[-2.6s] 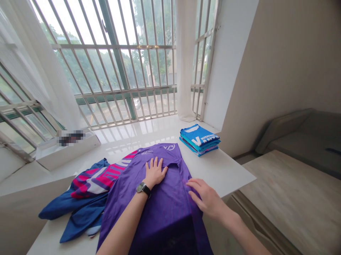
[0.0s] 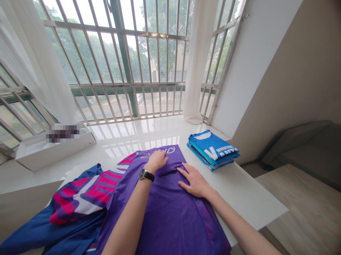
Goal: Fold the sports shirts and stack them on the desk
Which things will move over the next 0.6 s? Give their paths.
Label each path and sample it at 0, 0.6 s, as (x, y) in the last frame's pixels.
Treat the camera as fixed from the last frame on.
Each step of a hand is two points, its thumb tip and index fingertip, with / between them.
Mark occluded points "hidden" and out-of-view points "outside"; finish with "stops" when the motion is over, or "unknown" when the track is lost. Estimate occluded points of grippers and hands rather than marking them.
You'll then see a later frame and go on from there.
left hand: (168, 159)/(167, 157) (177, 159)/(176, 153)
right hand: (179, 183)/(177, 169) (181, 179)/(181, 162)

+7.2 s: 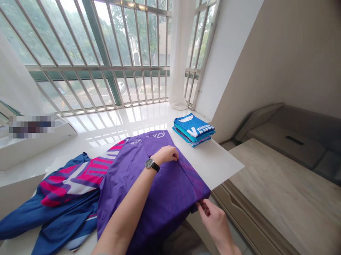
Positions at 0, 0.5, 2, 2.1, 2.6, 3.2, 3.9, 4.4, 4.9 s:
left hand: (176, 158)/(177, 159) (176, 158)/(177, 159) (170, 149)/(170, 143) (170, 149)/(170, 142) (170, 147)/(168, 139) (107, 159)/(107, 155) (68, 173)/(53, 174) (57, 177)/(57, 166) (116, 141)/(120, 136)
right hand: (196, 203)/(198, 209) (195, 203)/(201, 213) (176, 160)/(171, 154) (173, 162)/(170, 152) (181, 178)/(178, 161) (153, 147)/(153, 140) (150, 147)/(153, 138) (150, 147)/(153, 138) unknown

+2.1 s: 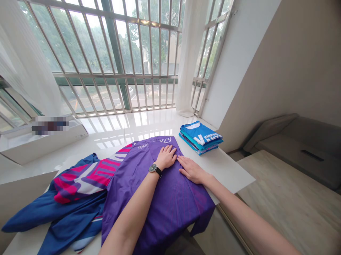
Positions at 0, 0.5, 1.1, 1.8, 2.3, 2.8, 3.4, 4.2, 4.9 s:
purple sports shirt with pink striped sleeve: (152, 184) (154, 185) (155, 189) (151, 185) (150, 186) (153, 185) (156, 181) (156, 180) (156, 178)
left hand: (177, 155)/(177, 149) (177, 154)/(175, 146) (117, 161)/(116, 157) (80, 172)/(66, 172) (71, 175)/(72, 164) (126, 145)/(130, 140) (138, 147)/(140, 145) (126, 153)/(129, 153) (127, 152)/(125, 154)
right hand: (180, 170)/(177, 159) (188, 187)/(184, 169) (160, 153)/(160, 145) (157, 153)/(160, 144) (157, 152)/(160, 144) unknown

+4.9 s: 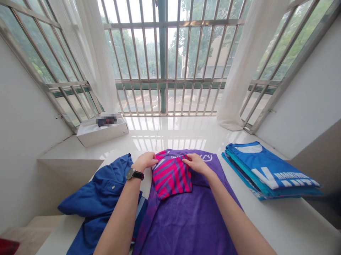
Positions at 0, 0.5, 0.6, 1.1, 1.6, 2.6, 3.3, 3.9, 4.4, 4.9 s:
purple sports shirt with pink striped sleeve: (185, 205) (185, 206) (185, 206) (185, 204) (186, 205) (187, 206) (184, 204) (189, 215) (189, 215) (198, 227)
left hand: (157, 161)/(155, 161) (158, 157)/(157, 158) (157, 155)/(156, 156) (158, 156)/(155, 157) (158, 156)/(155, 157) (156, 156)/(154, 158) (158, 154)/(157, 151) (140, 223)/(139, 221) outside outside
right hand: (183, 160)/(187, 164) (181, 156)/(187, 161) (183, 153)/(187, 159) (181, 164)/(188, 166) (181, 172)/(187, 171) (185, 169)/(190, 173) (175, 165)/(177, 155) (176, 165)/(178, 156) (176, 165)/(178, 156) (181, 164)/(181, 155)

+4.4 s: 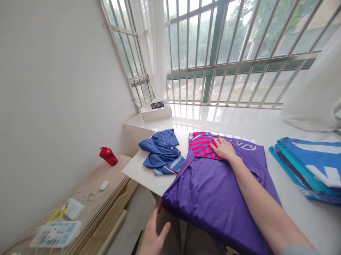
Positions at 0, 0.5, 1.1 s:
purple sports shirt with pink striped sleeve: (216, 184) (221, 187) (227, 188)
left hand: (166, 220)/(162, 205) (165, 219)/(162, 227) (171, 240)/(174, 222)
right hand: (211, 144)/(214, 138) (215, 142)/(218, 136) (192, 161)/(193, 161)

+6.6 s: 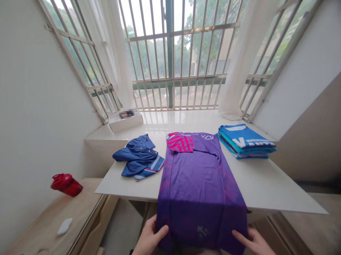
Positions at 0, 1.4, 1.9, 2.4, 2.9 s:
left hand: (169, 228)/(170, 218) (224, 214)/(225, 215) (242, 230)/(239, 225) (255, 228)/(251, 230) (258, 234)/(254, 227)
right hand: (232, 234)/(232, 243) (235, 224)/(236, 227) outside/(267, 253) (261, 234)/(255, 232) (262, 227)/(254, 223)

